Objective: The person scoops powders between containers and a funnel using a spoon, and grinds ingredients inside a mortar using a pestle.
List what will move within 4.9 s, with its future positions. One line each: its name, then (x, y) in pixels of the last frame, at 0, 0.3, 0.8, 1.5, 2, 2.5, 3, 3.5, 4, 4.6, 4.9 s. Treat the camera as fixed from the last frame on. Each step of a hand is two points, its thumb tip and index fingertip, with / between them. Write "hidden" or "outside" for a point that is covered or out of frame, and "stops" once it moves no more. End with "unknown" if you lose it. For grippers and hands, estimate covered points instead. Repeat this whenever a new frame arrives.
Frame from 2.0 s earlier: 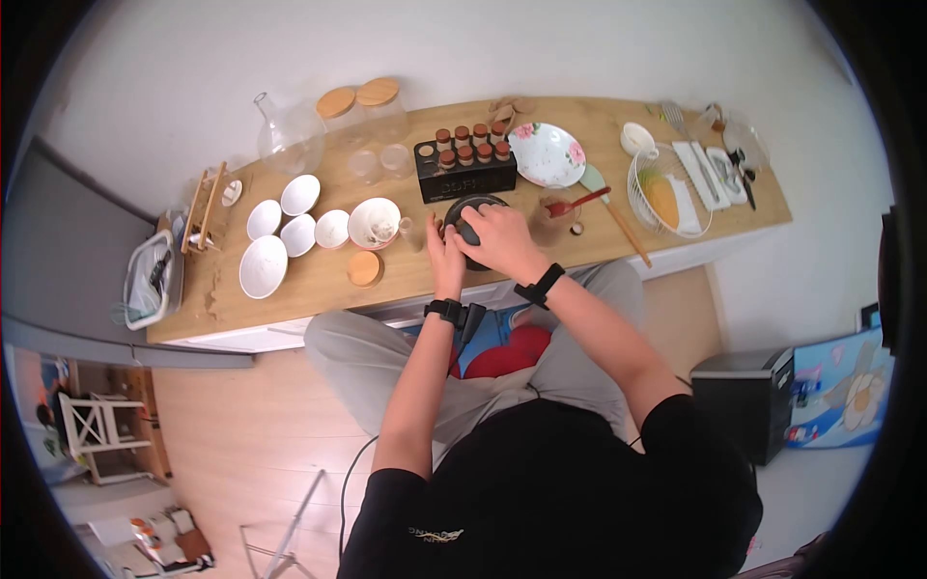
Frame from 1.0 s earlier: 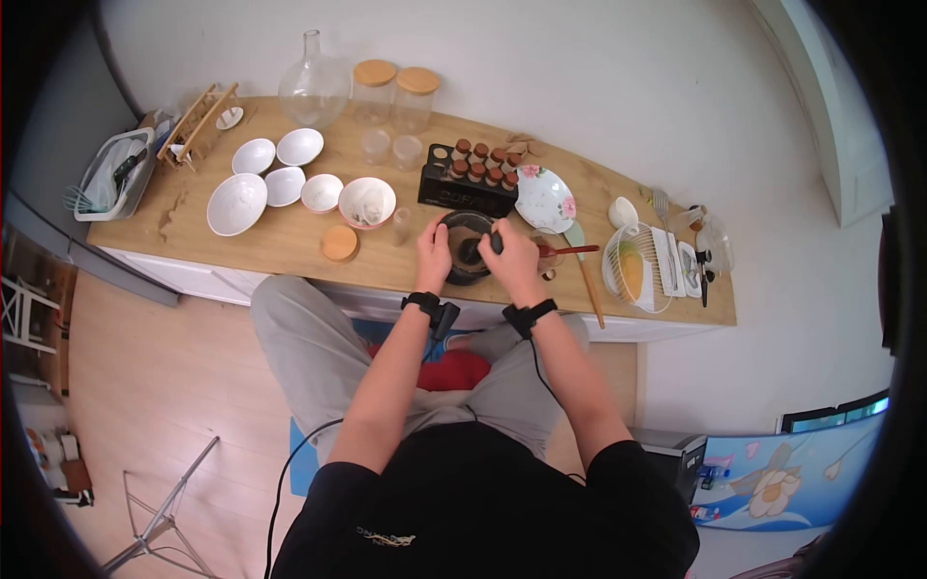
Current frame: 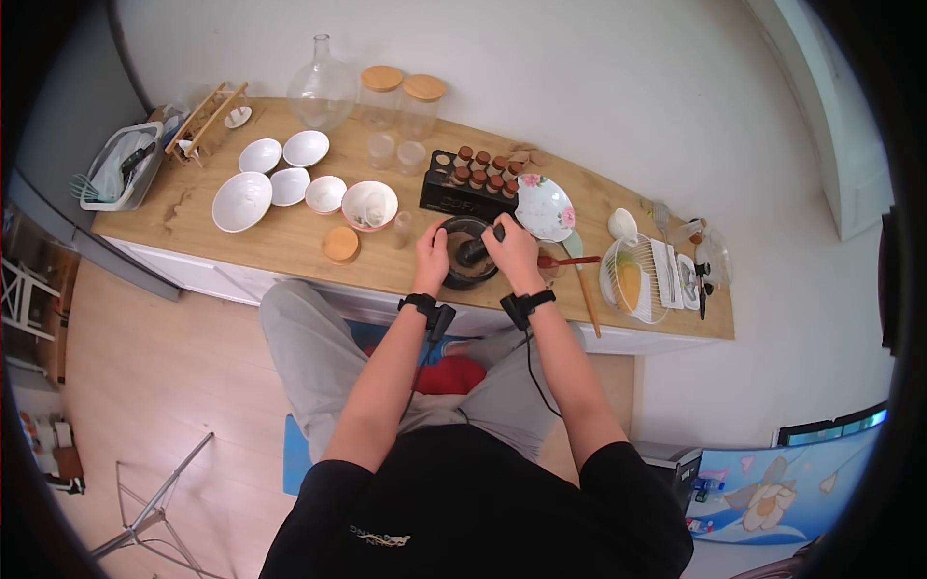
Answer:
dark stone pestle: (482, 245) (464, 234) (465, 242) hidden hidden (471, 255) stops
left hand: (442, 229)/(449, 221) (442, 229)/(448, 222) (442, 228)/(448, 219) (519, 232)/(506, 225) (516, 249)/(502, 245) (533, 254)/(517, 250) (527, 232)/(515, 229) (512, 231)/(499, 227) (529, 257)/(513, 252) (532, 246)/(518, 242) (510, 244)/(495, 240)
right hand: (485, 230)/(495, 227) (462, 230)/(474, 222) (464, 235)/(474, 226) unknown

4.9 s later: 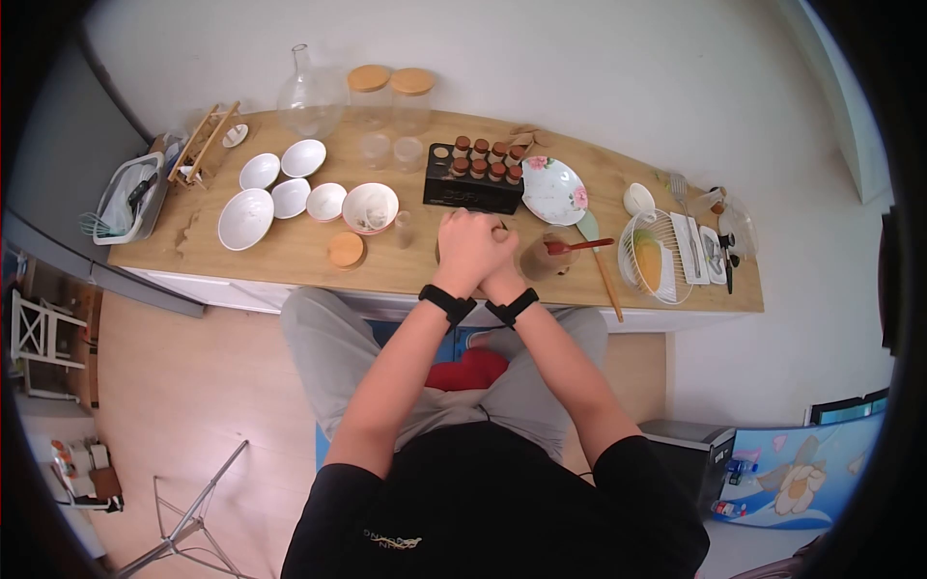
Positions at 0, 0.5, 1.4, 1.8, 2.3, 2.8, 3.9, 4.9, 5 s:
left hand: (512, 235)/(497, 232) (539, 245)/(522, 241) (519, 243)/(503, 241) (524, 217)/(508, 213) (511, 232)/(496, 227) (540, 237)/(523, 234) (509, 227)/(495, 223) (526, 222)/(510, 216) (534, 235)/(517, 231)
right hand: (460, 250)/(466, 232) (476, 251)/(481, 233) (461, 256)/(465, 238) (460, 226)/(463, 209) (451, 247)/(454, 230) (475, 248)/(477, 231) (445, 250)/(447, 233) (457, 243)/(457, 226) (463, 252)/(463, 236)

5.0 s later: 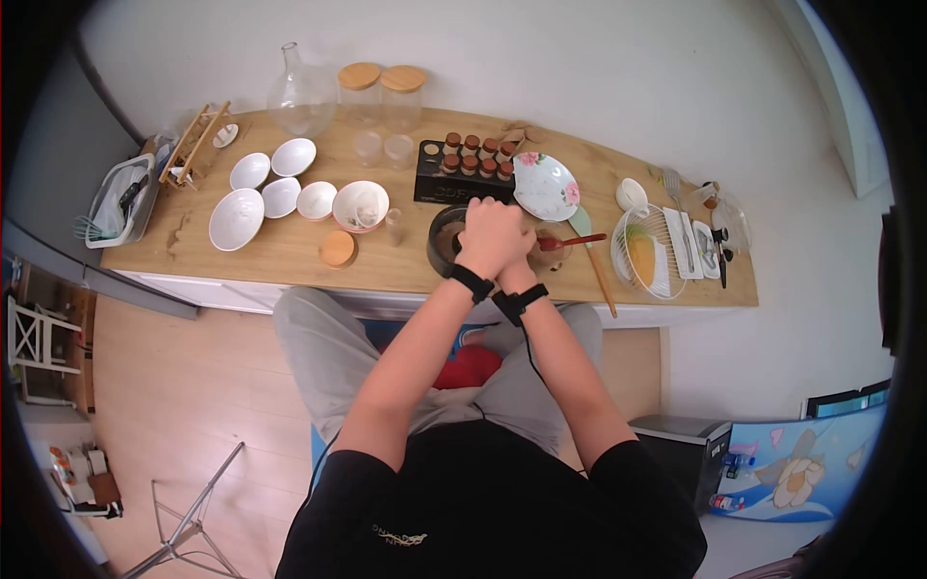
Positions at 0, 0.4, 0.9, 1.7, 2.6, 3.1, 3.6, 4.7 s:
left hand: (526, 231)/(509, 227) (502, 226)/(486, 224) (519, 244)/(502, 245) (523, 247)/(504, 245) (503, 230)/(487, 227) (525, 245)/(507, 242) (525, 220)/(506, 214) (512, 241)/(495, 234)
right hand: (455, 249)/(455, 233) (436, 254)/(436, 237) (452, 270)/(452, 253) (452, 272)/(452, 256) (432, 260)/(430, 245) (452, 269)/(451, 254) (446, 221)/(449, 206) (442, 251)/(444, 234)

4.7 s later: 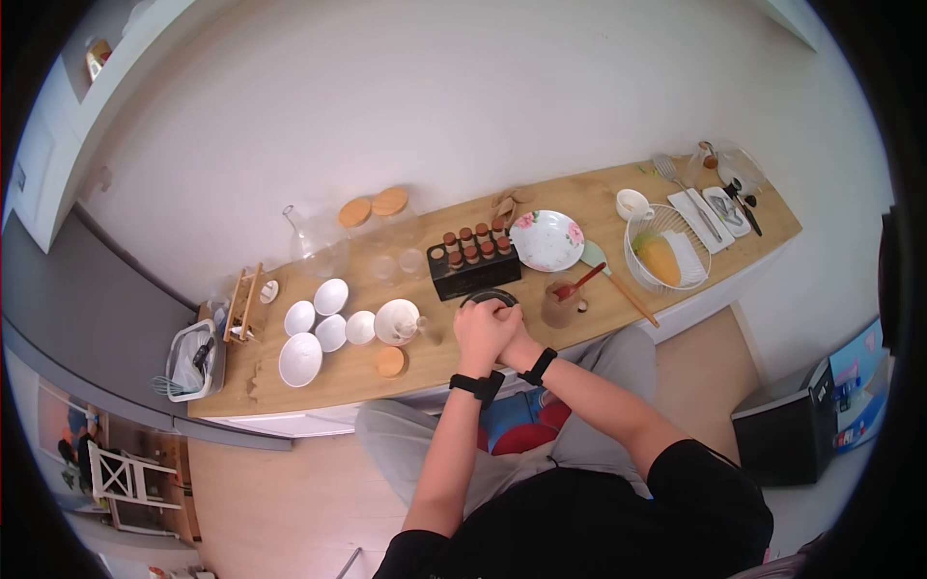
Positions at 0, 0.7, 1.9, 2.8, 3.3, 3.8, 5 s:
left hand: (517, 308)/(503, 308) (519, 312)/(505, 313) (538, 305)/(523, 306) (535, 311)/(519, 313) (539, 300)/(524, 302) (517, 291)/(502, 293) (509, 304)/(496, 305)

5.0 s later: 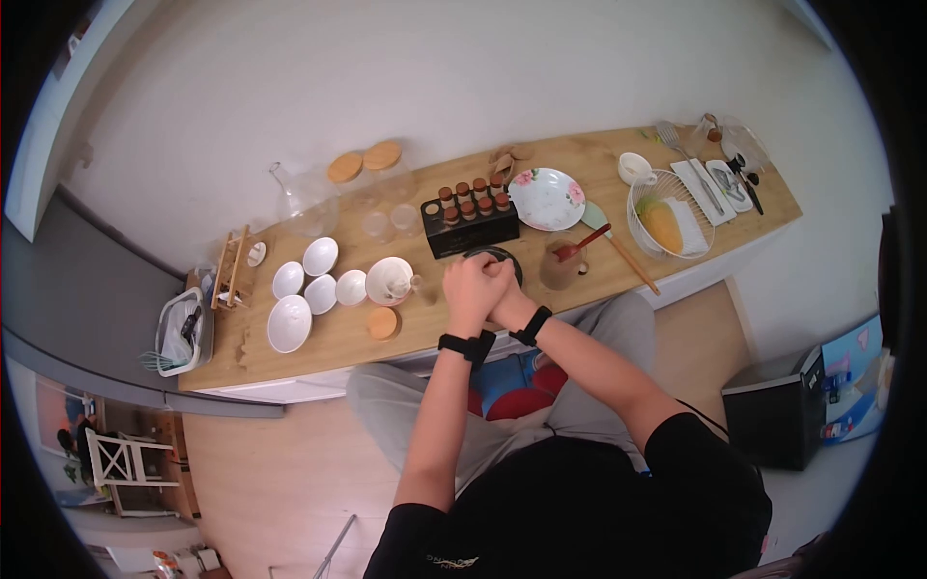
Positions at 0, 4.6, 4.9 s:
left hand: (510, 263)/(495, 264) (504, 236)/(492, 236) (522, 251)/(512, 247)

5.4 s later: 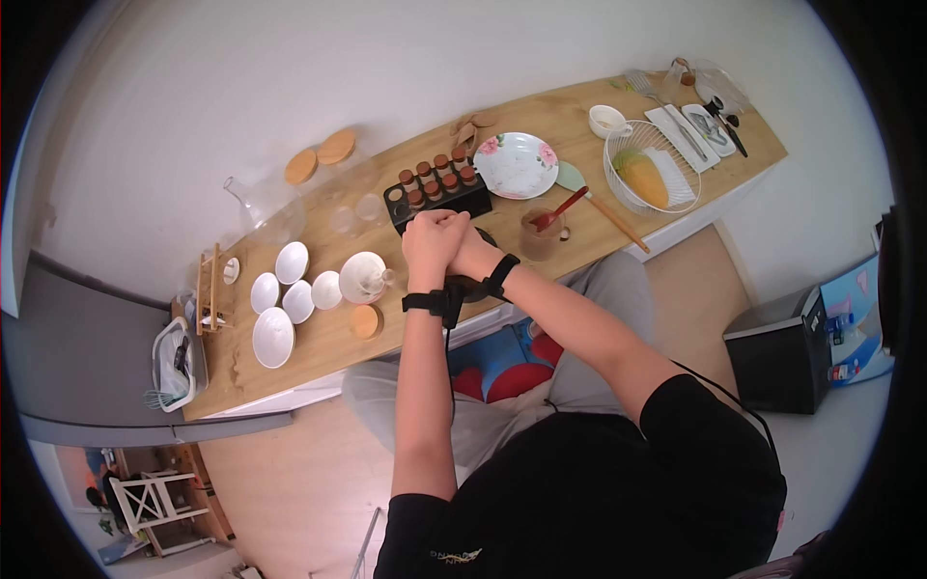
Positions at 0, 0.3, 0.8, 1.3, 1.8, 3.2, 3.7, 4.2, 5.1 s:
left hand: (464, 215)/(453, 216) (482, 219)/(469, 217) (480, 212)/(468, 213) (470, 223)/(461, 222) (479, 239)/(468, 235) (476, 238)/(466, 235) (492, 229)/(481, 226) (478, 208)/(468, 210) (484, 221)/(475, 221)
right hand: (419, 253)/(416, 236) (428, 253)/(422, 233) (428, 253)/(423, 239) (437, 269)/(431, 255) (433, 280)/(432, 266) (441, 259)/(440, 254) (445, 252)/(447, 239) unknown

